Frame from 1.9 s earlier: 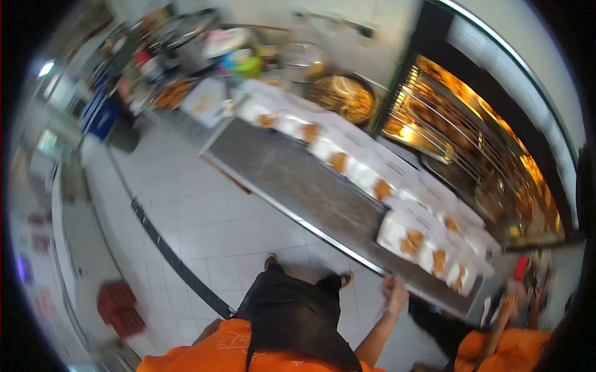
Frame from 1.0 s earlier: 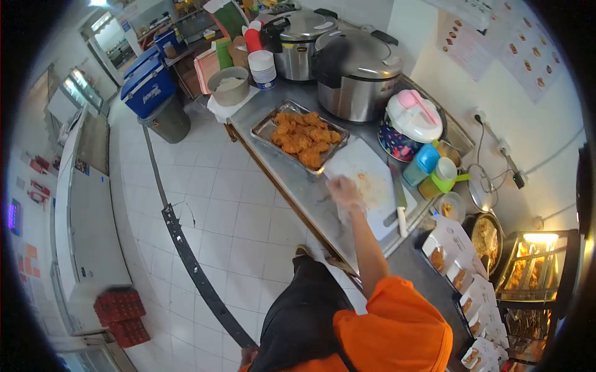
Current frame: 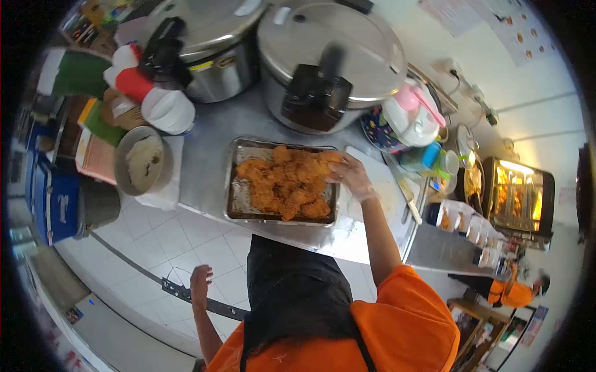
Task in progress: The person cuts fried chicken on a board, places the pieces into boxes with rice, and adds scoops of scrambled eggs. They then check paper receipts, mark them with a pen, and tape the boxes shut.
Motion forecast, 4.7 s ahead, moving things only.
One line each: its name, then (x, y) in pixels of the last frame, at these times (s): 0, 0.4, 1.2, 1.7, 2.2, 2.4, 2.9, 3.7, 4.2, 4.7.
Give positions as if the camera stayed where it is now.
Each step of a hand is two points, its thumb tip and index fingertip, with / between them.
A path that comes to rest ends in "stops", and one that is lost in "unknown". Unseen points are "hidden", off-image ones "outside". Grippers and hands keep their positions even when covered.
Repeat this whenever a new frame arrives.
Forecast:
fried chicken piece: (330, 161) (375, 205) (377, 208) (377, 208) (377, 208) (377, 208) (377, 208) (366, 196) (400, 231) (437, 284)
white-handled knife: (403, 189) (403, 189) (376, 209) (378, 208) (387, 206) (386, 207) (392, 204) (412, 200) stops
left hand: (204, 269)/(208, 267) (282, 232)/(282, 232) (406, 179)/(400, 178) (405, 176)/(398, 180) (412, 171)/(404, 178) (413, 174)/(404, 179) (417, 170)/(409, 176) (363, 225)/(354, 237) (388, 241)/(383, 253) (436, 265)/(431, 274)
right hand: (329, 168)/(328, 158) (391, 206)/(394, 202) (384, 219)/(376, 229) (379, 219)/(371, 237) (392, 214)/(384, 235) (391, 216)/(381, 236) (397, 215)/(392, 230) (375, 204)/(380, 199) (423, 236)/(417, 238) (455, 291)/(453, 288)

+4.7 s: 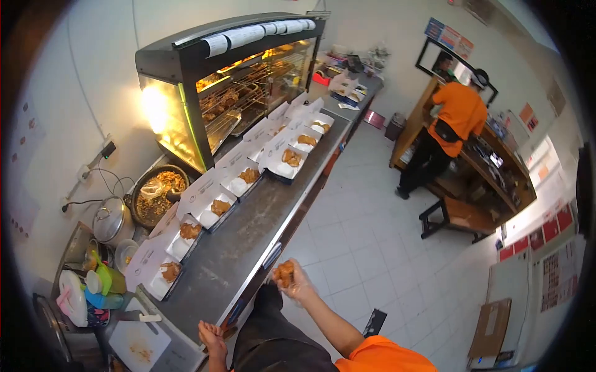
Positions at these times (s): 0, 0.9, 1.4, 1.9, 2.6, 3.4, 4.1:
fried chicken piece: (283, 273) (303, 104) (301, 114) stops
white box of rice and chicken: (163, 277) (163, 277) (163, 277) (163, 277) (163, 279) (232, 260) (262, 189)
left hand: (199, 320)/(207, 332) (298, 235)/(314, 239) (354, 246)/(366, 248) (368, 308)/(376, 306) (328, 349)/(340, 348) (220, 274)/(220, 276) (197, 250)/(193, 241)
right hand: (289, 259)/(279, 267) (301, 88)/(302, 93) (344, 96)/(341, 99) (362, 189)/(358, 186) (179, 273)/(179, 272) (253, 254)/(253, 250) (281, 185)/(282, 183)

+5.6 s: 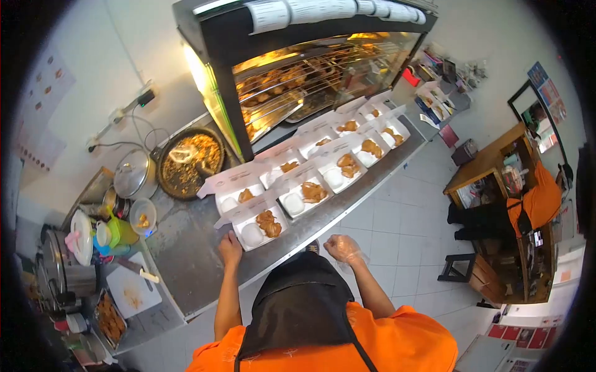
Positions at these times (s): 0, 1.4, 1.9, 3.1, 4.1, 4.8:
white box of rice and chicken: (257, 229) (270, 220) stops
paper receipt: (269, 15) (269, 15) (269, 15) (267, 13) (286, 197) hidden
left hand: (231, 233)/(232, 237) (500, 143)/(517, 132) (497, 136)/(508, 127) (254, 17)/(236, 4) (286, 195)/(281, 192) (387, 128)/(387, 126)
right hand: (326, 245)/(330, 244) (387, 224)/(386, 228) (391, 232)/(388, 235) (380, 239)/(377, 240) (384, 250)/(383, 251) (405, 244)/(402, 246)

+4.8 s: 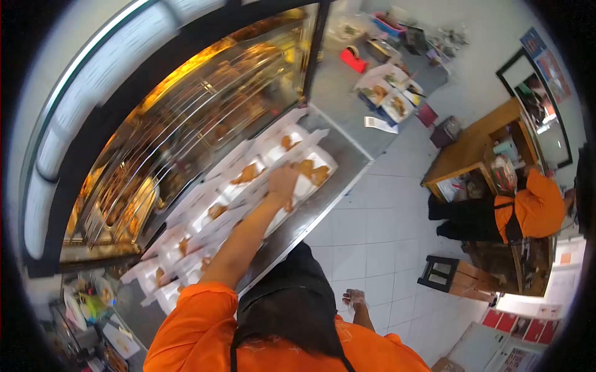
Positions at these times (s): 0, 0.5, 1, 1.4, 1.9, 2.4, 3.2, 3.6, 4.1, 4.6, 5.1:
paper receipt: hidden hidden hidden hidden hidden hidden hidden hidden (331, 157) (329, 159) (348, 151)
left hand: (291, 175)/(291, 170) (294, 178)/(294, 171) (180, 214)/(176, 204) (39, 248)/(35, 248) (38, 250)/(35, 245) (37, 248)/(32, 245) (233, 198)/(214, 197) (299, 176)/(300, 169) (314, 169)/(315, 159) (319, 181)/(315, 158) (337, 166)/(334, 144)
right hand: (347, 289)/(345, 290) (359, 263)/(358, 265) (342, 269)/(343, 269) (336, 250)/(336, 247) (317, 207)/(315, 189) (333, 166)/(351, 150) (326, 223)/(327, 215) (355, 268)/(355, 265) (354, 265)/(353, 264) (355, 285)/(354, 285) (361, 270)/(358, 269)

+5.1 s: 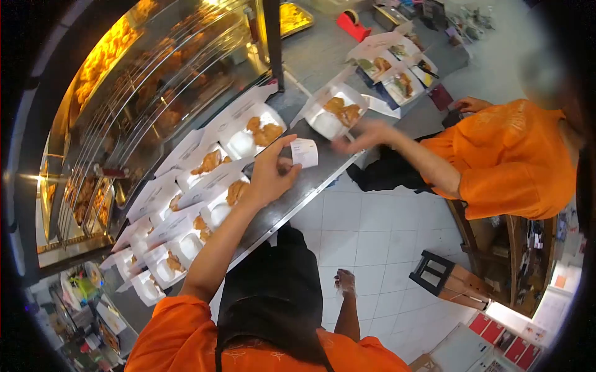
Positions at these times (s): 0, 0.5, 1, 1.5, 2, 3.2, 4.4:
paper receipt: (304, 153) (334, 124) (268, 155) (268, 155) hidden hidden hidden
paper receipt: hidden hidden hidden hidden (46, 276) (87, 274) hidden
left hand: (298, 167)/(294, 136) (330, 128)/(327, 108) (163, 229)/(159, 208) unknown
right hand: (338, 271)/(337, 270) (327, 296)/(327, 296) (327, 273)/(329, 274) (294, 249)/(292, 247) (295, 282)/(294, 284) (309, 259)/(308, 260) (282, 207)/(288, 204)

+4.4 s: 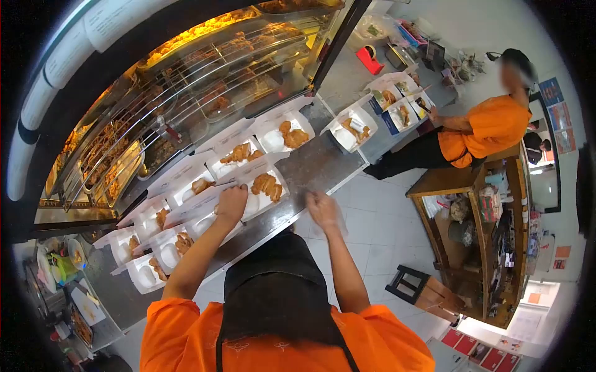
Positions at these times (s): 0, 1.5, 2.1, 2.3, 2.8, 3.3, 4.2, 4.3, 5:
white box of rice and chicken: (260, 193) (313, 160) stops
white box of rice and chicken: (207, 223) (207, 223) (207, 223) (207, 223) (207, 223) (219, 221) (273, 196) stops
paper receipt: hidden hidden hidden hidden (78, 227) (163, 219) (265, 206) hidden hidden
left hand: (241, 195)/(241, 192) (101, 205)/(103, 200) unknown
right hand: (312, 197)/(313, 196) (346, 200)/(355, 202) (331, 241)/(329, 240) (327, 245)/(326, 244) (296, 223)/(301, 221) (239, 219)/(245, 217) (299, 192)/(303, 194) (298, 191)/(303, 194) (234, 200)/(241, 196)

